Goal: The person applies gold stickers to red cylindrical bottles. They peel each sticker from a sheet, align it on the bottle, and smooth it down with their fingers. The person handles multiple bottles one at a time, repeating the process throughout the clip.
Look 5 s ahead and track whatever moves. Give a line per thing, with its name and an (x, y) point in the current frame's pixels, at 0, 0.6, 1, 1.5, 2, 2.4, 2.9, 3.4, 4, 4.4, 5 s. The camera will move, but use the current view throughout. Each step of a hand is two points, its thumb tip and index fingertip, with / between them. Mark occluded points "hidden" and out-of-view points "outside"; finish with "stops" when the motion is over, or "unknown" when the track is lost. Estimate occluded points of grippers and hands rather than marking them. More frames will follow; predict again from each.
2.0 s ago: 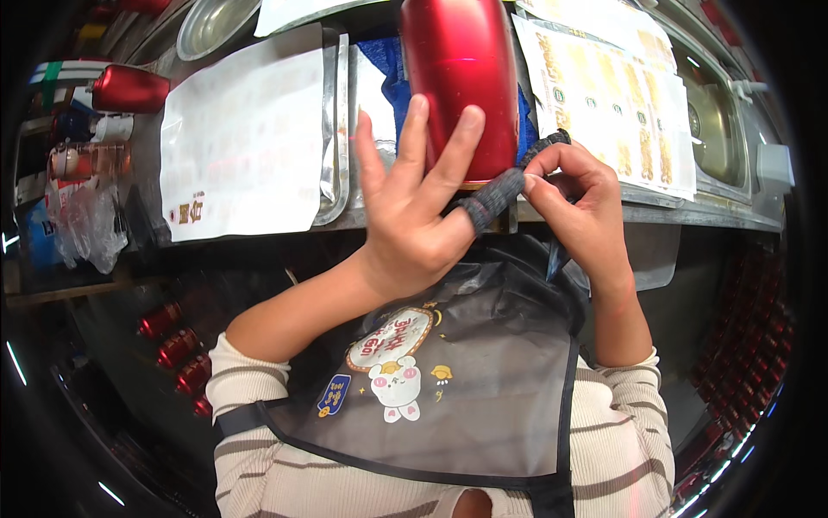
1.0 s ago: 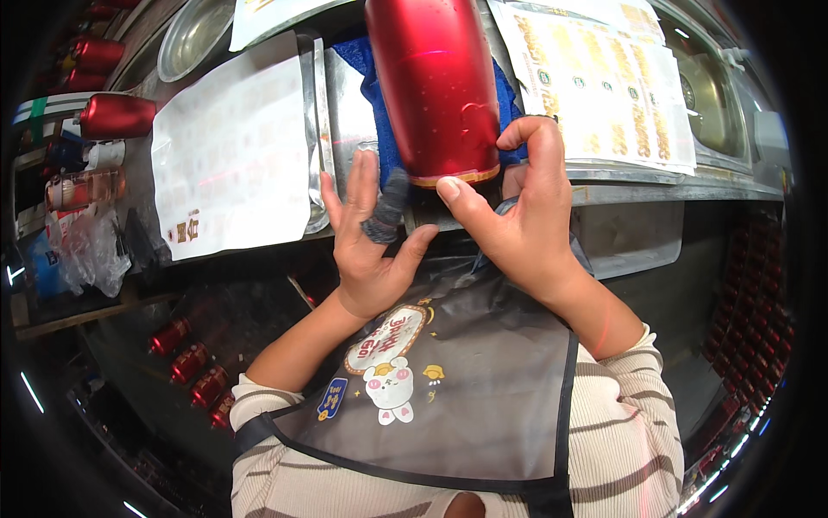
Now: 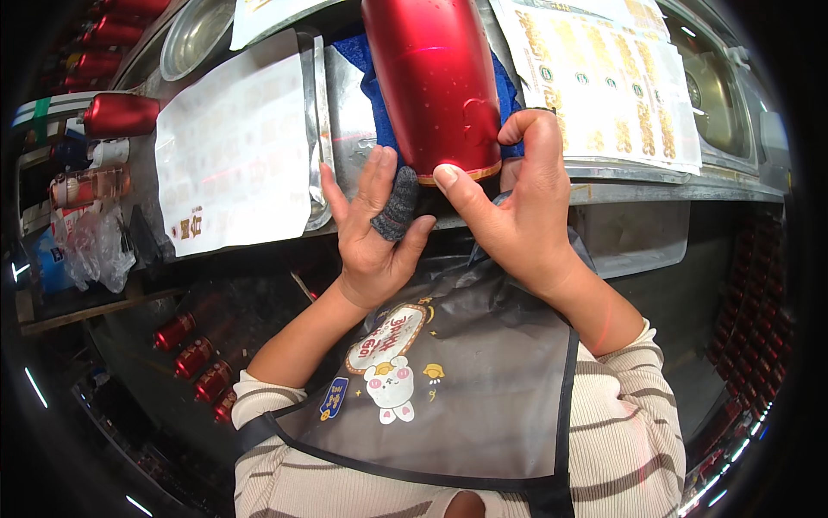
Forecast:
red cylindrical bottle: (432, 78) (431, 78) (431, 78) (429, 76) (427, 75) (430, 54) (433, 71) (437, 64) (431, 73) (433, 75) (437, 71)
dark blue squeegee card: hidden hidden hidden hidden (482, 261) (533, 238) hidden hidden (522, 250) (514, 264) (522, 251)
left hand: (428, 218)/(414, 178) (433, 222)/(418, 182) (437, 224)/(420, 180) (431, 220)/(417, 179) (435, 213)/(430, 183) (476, 196)/(468, 183) (449, 173)/(391, 91) (441, 164)/(402, 77) (451, 187)/(412, 104) (449, 183)/(403, 90) (485, 181)/(431, 99)
right hand: (441, 174)/(502, 132) (433, 176)/(501, 126) (439, 174)/(501, 131) (435, 177)/(496, 128) (466, 169)/(497, 134) (534, 156)/(528, 133) (507, 221)/(502, 192) (469, 222)/(445, 196) (508, 159)/(512, 143) (471, 179)/(508, 144) (490, 167)/(509, 133)

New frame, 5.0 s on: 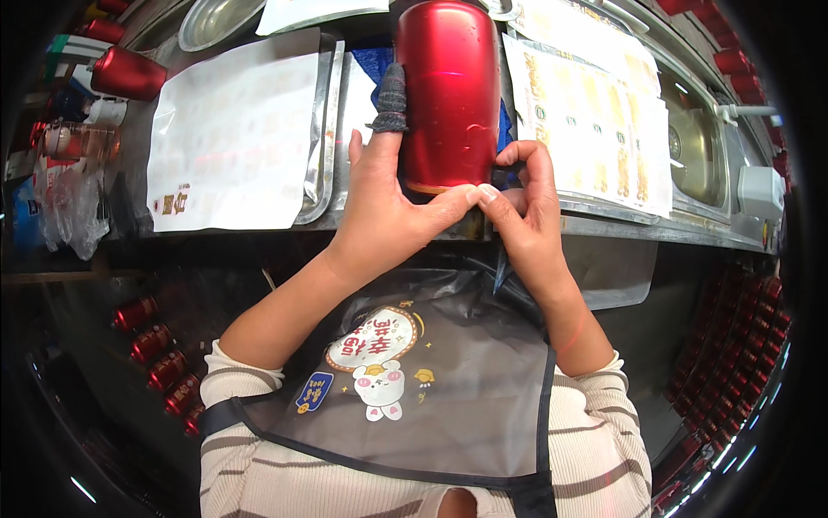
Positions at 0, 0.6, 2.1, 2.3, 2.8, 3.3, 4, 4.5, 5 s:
dark blue squeegee card: (501, 268) hidden (558, 71) (568, 64) (628, 162) (541, 143) (524, 180) stops
square gold four-character sticker: hidden hidden (545, 32) (545, 25) (542, 84) (454, 70) stops
left hand: (475, 199)/(438, 118) (463, 199)/(429, 96) (467, 204)/(400, 77) (469, 204)/(434, 95) (466, 200)/(420, 86) (455, 106)/(420, 68) (454, 106)/(418, 53) (450, 105)/(416, 52) (445, 101)/(414, 49)
right hand: (481, 187)/(501, 160) (513, 198)/(528, 168) (542, 29)/(548, 29) (549, 25)/(557, 24) (571, 64)/(569, 42) (472, 63)/(474, 36) (473, 88)/(508, 57) stops

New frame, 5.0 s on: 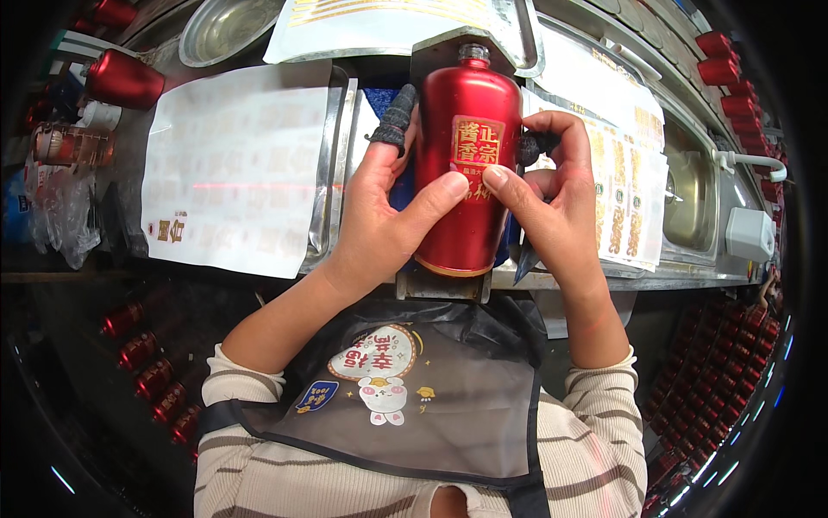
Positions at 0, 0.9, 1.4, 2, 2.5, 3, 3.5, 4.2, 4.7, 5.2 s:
dark blue squeegee card: (525, 260) (520, 255) (571, 156) (476, 261) (564, 135) (490, 121) (581, 173) (530, 246) (564, 259) (572, 274)
square gold four-character sticker: (477, 153) (478, 153) (482, 154) (483, 156) (481, 157) (472, 166) (450, 143) hidden hidden hidden
white backing sheet: (234, 171) (234, 171) (234, 171) (234, 171) (234, 171) (234, 171) (234, 171) (234, 171) (258, 159) (267, 164)
left hand: (463, 179)/(433, 106) (465, 166)/(439, 106) (469, 197)/(436, 113) (415, 166)/(428, 112) (405, 167)/(421, 122) (363, 197)/(346, 108) (470, 260)/(424, 128) (463, 277)/(442, 147) (155, 200)/(147, 202) (164, 112)/(164, 102)
right hand: (489, 167)/(528, 124) (488, 164)/(525, 120) (584, 138)/(573, 117) (480, 275)/(472, 273) (488, 254)/(483, 258) (471, 130)/(484, 111) (588, 154)/(582, 140) (497, 237)/(518, 176) (567, 194)/(567, 151) (574, 202)/(577, 162)

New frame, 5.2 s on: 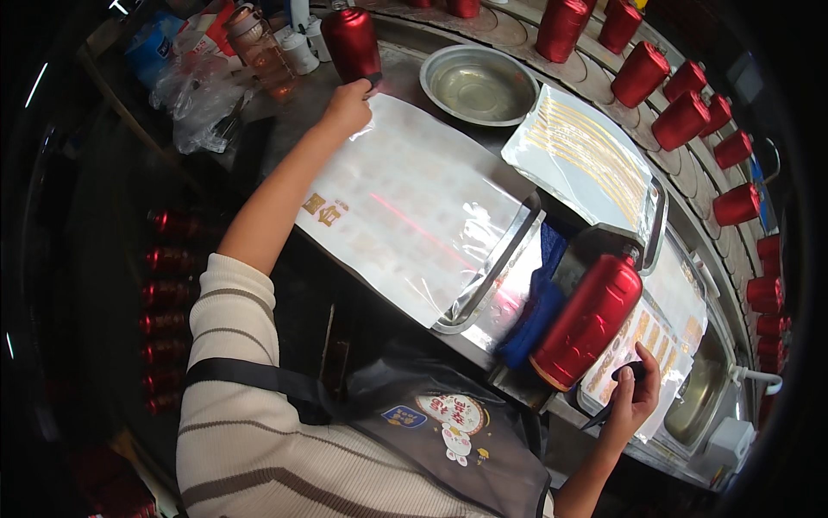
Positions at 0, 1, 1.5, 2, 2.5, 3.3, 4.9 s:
dark blue squeegee card: (600, 416) (551, 446) (450, 406) (445, 406) hidden hidden (661, 382)
gold two-character sticker with red emblem: (321, 208) (321, 208) (321, 208) (321, 208) hidden hidden (574, 293)
white backing sheet: (408, 207) (418, 209) (421, 204) (423, 202) (440, 168) (405, 105) (669, 275)
left hand: (361, 100)/(366, 91) (423, 302)/(424, 289) (424, 296)/(443, 278) (427, 262)/(433, 249) (395, 128)/(390, 118) (312, 33)/(305, 30) (516, 202)/(526, 201)
right hand: (626, 368)/(640, 343) (569, 400)/(586, 369) (445, 350)/(452, 310) (439, 349)/(445, 311) (442, 339)/(449, 312) (441, 336)/(450, 306) (700, 335)/(715, 284)

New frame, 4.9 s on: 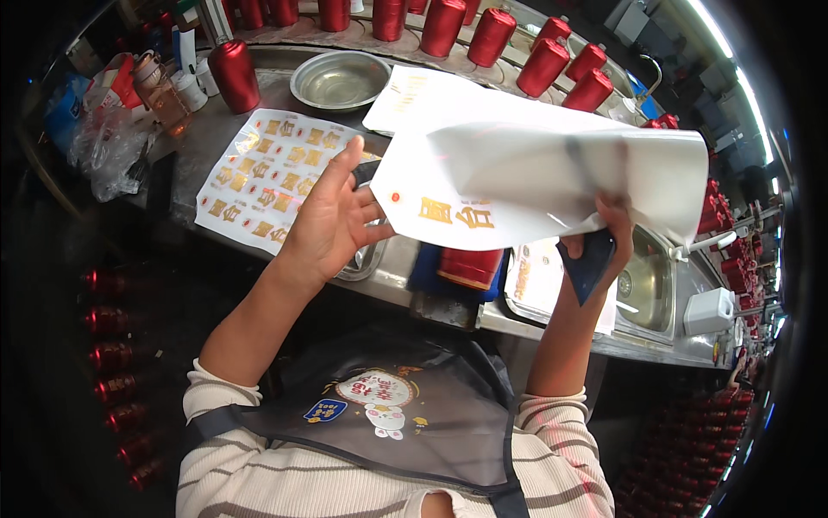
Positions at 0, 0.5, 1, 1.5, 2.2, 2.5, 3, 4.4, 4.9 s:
red cylindrical bottle: (471, 264) (471, 264) (471, 264) (471, 264) (471, 264) (471, 264) (477, 234) stops
dark blue squeegee card: (587, 264) (588, 302) (592, 310) (643, 322) (578, 460) (596, 415) (505, 283) (519, 262) (518, 260)
gold two-character sticker with red emblem: (446, 211) (466, 246) (446, 237) (373, 120) hidden hidden (466, 224) (479, 233) (482, 232)
white backing sheet: (543, 168) (562, 201) (570, 196) (610, 223) (600, 427) hidden hidden hidden hidden
left hand: (359, 147)/(379, 157) (438, 223)/(404, 204) (418, 209)/(397, 198) (346, 94)/(329, 91) (288, 51)/(278, 50) (331, 93)/(332, 80) (488, 185)/(488, 169) (480, 254)/(456, 204) (482, 249)/(459, 217)
right hand: (601, 200)/(595, 155) (597, 253)/(615, 203) (614, 266)/(620, 241) (663, 294)/(660, 297) (595, 452)/(589, 450) (617, 404)/(613, 403) (478, 244)/(521, 200) (484, 249)/(494, 196) (483, 247)/(498, 191)

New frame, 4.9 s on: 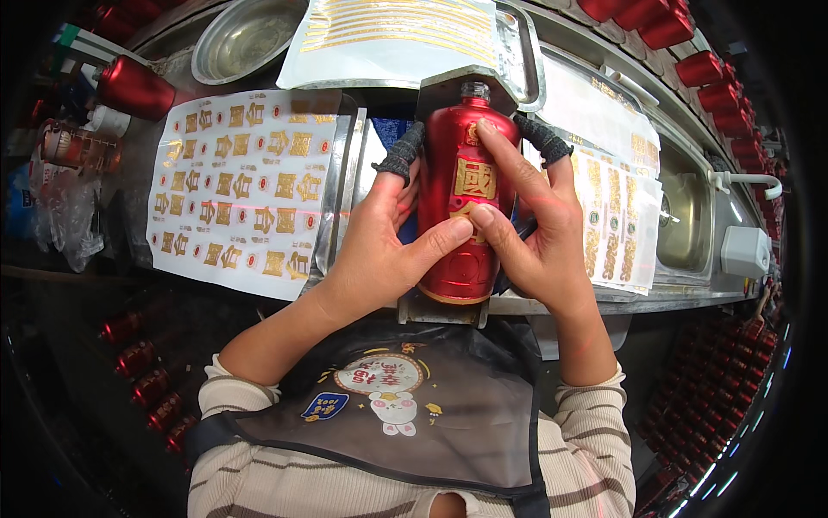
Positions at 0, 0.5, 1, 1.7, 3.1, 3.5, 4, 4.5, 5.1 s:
dark blue squeegee card: (523, 233) (516, 269) hidden hidden hidden (514, 286) (510, 295) (540, 231) (537, 144)
left hand: (470, 222)/(439, 166) (464, 215)/(431, 141) (466, 183)/(437, 150) (473, 132)/(449, 114) (478, 136)/(440, 127) (462, 213)/(417, 188) (456, 217)/(416, 190) (458, 232)/(420, 158) (464, 240)/(431, 155)
right hand: (473, 214)/(485, 133) (493, 202)/(509, 116) (490, 177)/(516, 125) (485, 144)/(500, 122) (515, 146)/(518, 118) (496, 204)/(520, 149) (492, 211)/(521, 149) (537, 214)/(566, 179) (512, 150)/(520, 110)

